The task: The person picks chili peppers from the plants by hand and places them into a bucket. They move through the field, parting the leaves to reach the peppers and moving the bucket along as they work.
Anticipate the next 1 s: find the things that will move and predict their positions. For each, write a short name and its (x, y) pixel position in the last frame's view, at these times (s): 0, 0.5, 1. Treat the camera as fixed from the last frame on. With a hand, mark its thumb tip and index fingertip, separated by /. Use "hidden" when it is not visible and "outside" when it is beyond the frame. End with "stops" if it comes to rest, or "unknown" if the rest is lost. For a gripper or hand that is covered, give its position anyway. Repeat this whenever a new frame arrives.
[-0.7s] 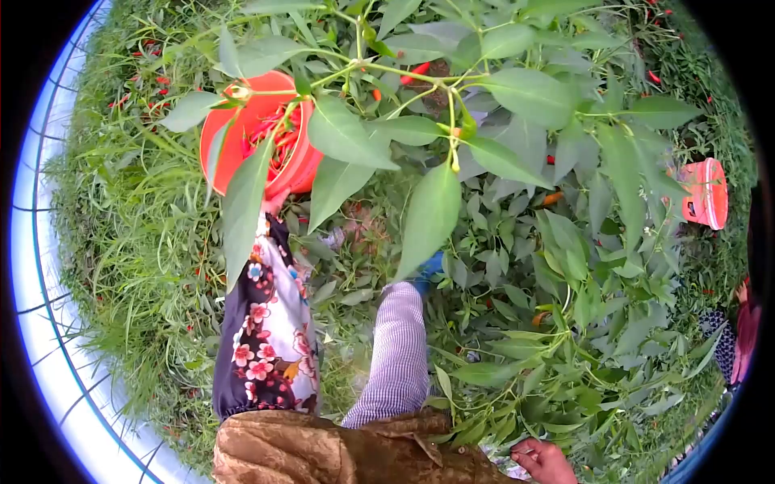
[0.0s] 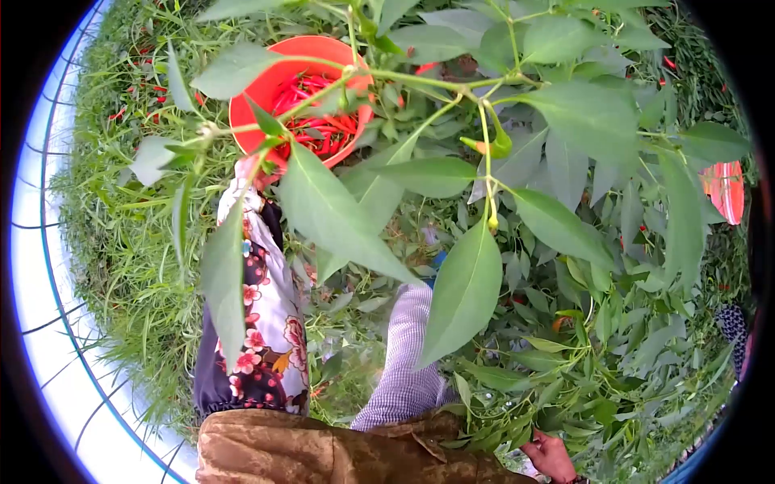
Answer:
orange bucket of red chili peppers: (302, 105) (283, 113) (283, 113)
left hand: (275, 156)/(278, 156) (244, 286)/(234, 273) (205, 421)/(211, 421)
right hand: (521, 445)/(523, 441) (517, 467)/(520, 457) outside/(519, 482)

